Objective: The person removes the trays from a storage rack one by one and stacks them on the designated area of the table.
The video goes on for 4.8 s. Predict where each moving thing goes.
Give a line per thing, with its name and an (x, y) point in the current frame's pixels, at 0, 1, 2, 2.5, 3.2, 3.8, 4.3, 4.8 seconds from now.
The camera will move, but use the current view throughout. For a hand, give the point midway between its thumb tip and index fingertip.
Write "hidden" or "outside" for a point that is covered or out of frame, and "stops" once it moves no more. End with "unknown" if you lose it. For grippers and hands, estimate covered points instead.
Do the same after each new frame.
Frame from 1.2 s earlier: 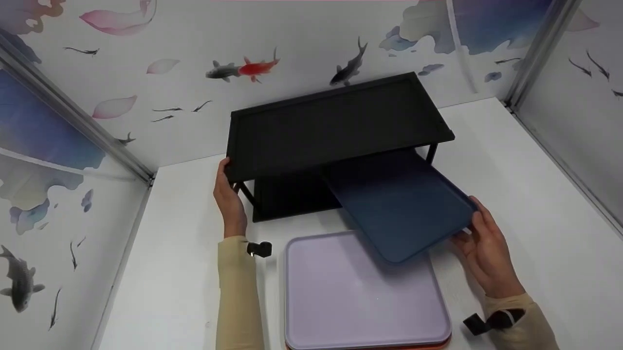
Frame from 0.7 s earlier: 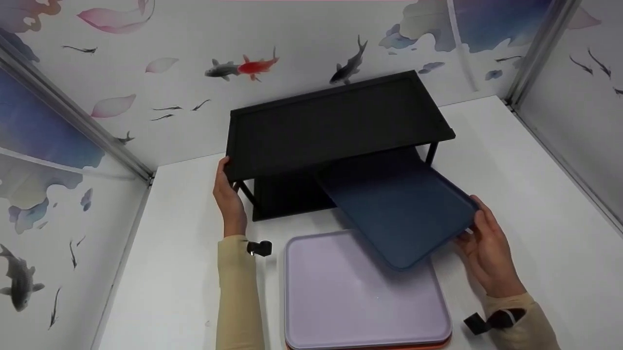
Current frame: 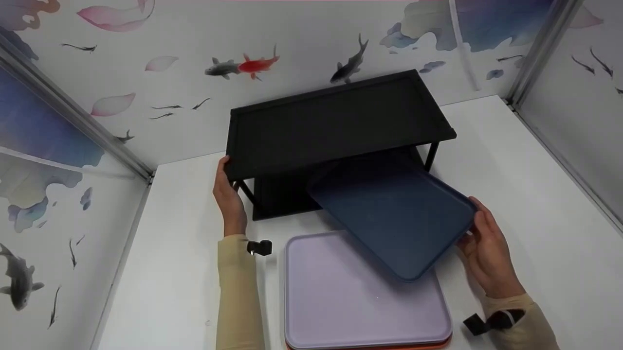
dark blue tray: (392, 213) (390, 222) (387, 234) (386, 241) (385, 249) (386, 257) (387, 262) (388, 269)
right hand: (475, 205) (476, 205) (471, 210) (469, 210) (466, 211) (463, 212) (460, 213) (456, 214)

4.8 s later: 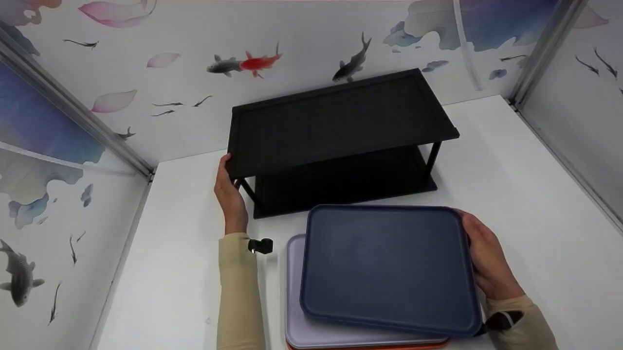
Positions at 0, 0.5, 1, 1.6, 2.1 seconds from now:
dark blue tray: (389, 268) (389, 273) (388, 276) (379, 279) (368, 282)
right hand: (458, 214) (454, 215) (450, 217) (440, 225) (433, 228)

